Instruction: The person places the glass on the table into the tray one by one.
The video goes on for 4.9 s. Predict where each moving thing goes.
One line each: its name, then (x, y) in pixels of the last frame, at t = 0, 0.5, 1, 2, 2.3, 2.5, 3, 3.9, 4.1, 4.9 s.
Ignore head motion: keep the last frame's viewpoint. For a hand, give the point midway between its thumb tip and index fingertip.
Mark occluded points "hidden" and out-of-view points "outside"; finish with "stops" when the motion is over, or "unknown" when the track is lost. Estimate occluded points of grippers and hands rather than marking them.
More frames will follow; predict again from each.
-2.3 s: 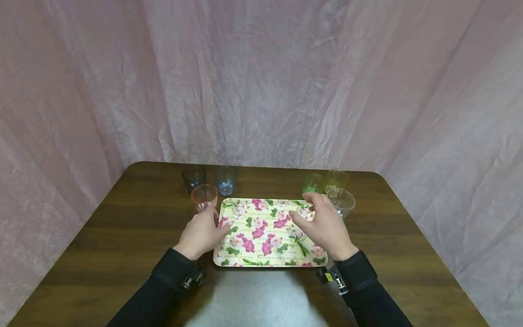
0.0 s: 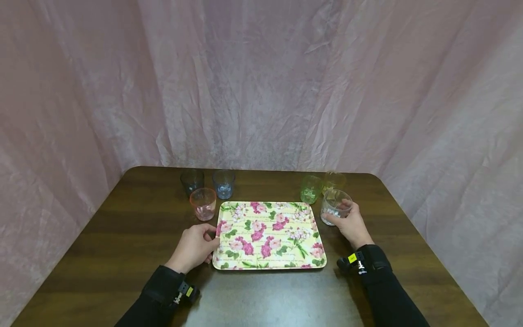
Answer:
clear glass: (334, 207) (334, 207) (334, 207) (331, 196) (327, 193) (325, 192) (321, 190) (309, 189) (307, 189) (303, 191)
right hand: (331, 206) (331, 206) (331, 206) (328, 195) (323, 192) (321, 192) (316, 191) (305, 189) (303, 189) (299, 191)

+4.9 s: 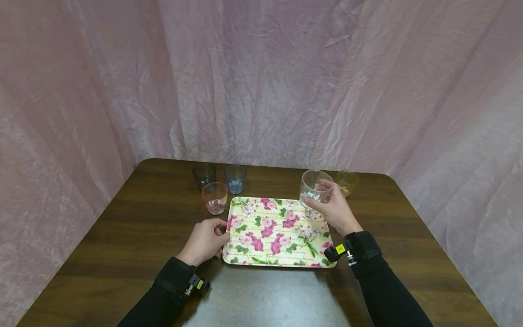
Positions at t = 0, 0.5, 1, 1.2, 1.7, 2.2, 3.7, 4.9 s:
clear glass: (315, 190) (310, 190) (303, 189) (300, 189) (289, 190) (281, 190) (264, 189) (251, 197)
right hand: (310, 189) (306, 190) (299, 189) (296, 189) (286, 189) (277, 190) (260, 189) (247, 199)

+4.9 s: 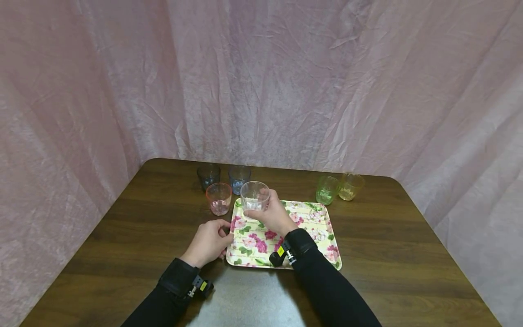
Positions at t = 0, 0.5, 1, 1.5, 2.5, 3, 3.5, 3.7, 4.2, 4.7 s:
right hand: (251, 200) (249, 202) (248, 202) (248, 201) (262, 190) (273, 184) (295, 179) (303, 178) (326, 174) (340, 179)

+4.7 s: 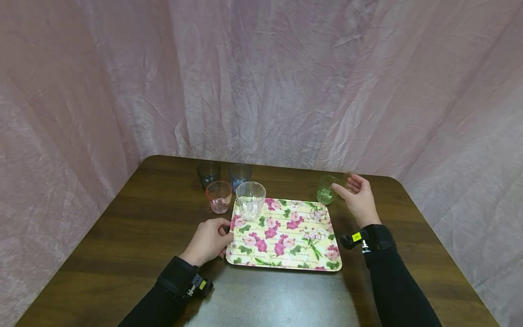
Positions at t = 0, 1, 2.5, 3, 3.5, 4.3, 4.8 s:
right hand: (341, 179) (332, 186) (327, 187) (327, 187) (327, 187) (329, 185) (330, 183)

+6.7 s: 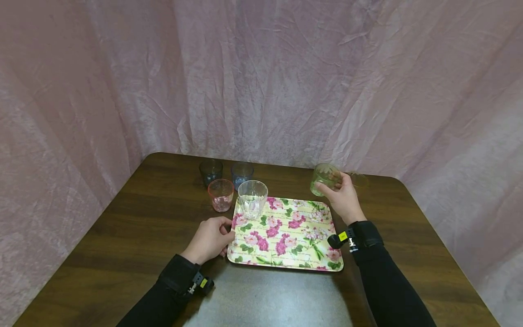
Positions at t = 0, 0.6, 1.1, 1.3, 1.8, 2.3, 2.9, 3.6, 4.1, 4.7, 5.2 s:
green glass: (324, 180) (318, 181) (311, 180) (308, 182) (300, 185) (295, 190) (292, 197) (289, 201) stops
right hand: (323, 177) (318, 178) (311, 177) (308, 178) (300, 182) (295, 188) (292, 195) (289, 199) (288, 201) (287, 200) (291, 198)

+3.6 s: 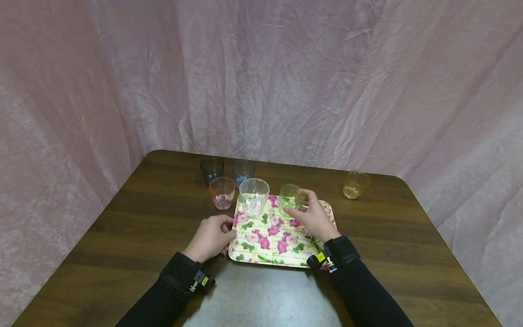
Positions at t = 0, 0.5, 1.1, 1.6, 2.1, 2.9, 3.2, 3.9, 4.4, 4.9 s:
right hand: (291, 198) (289, 199) (289, 199) (293, 197) (298, 194) (308, 193) (315, 194) (330, 196) (340, 196) (351, 197)

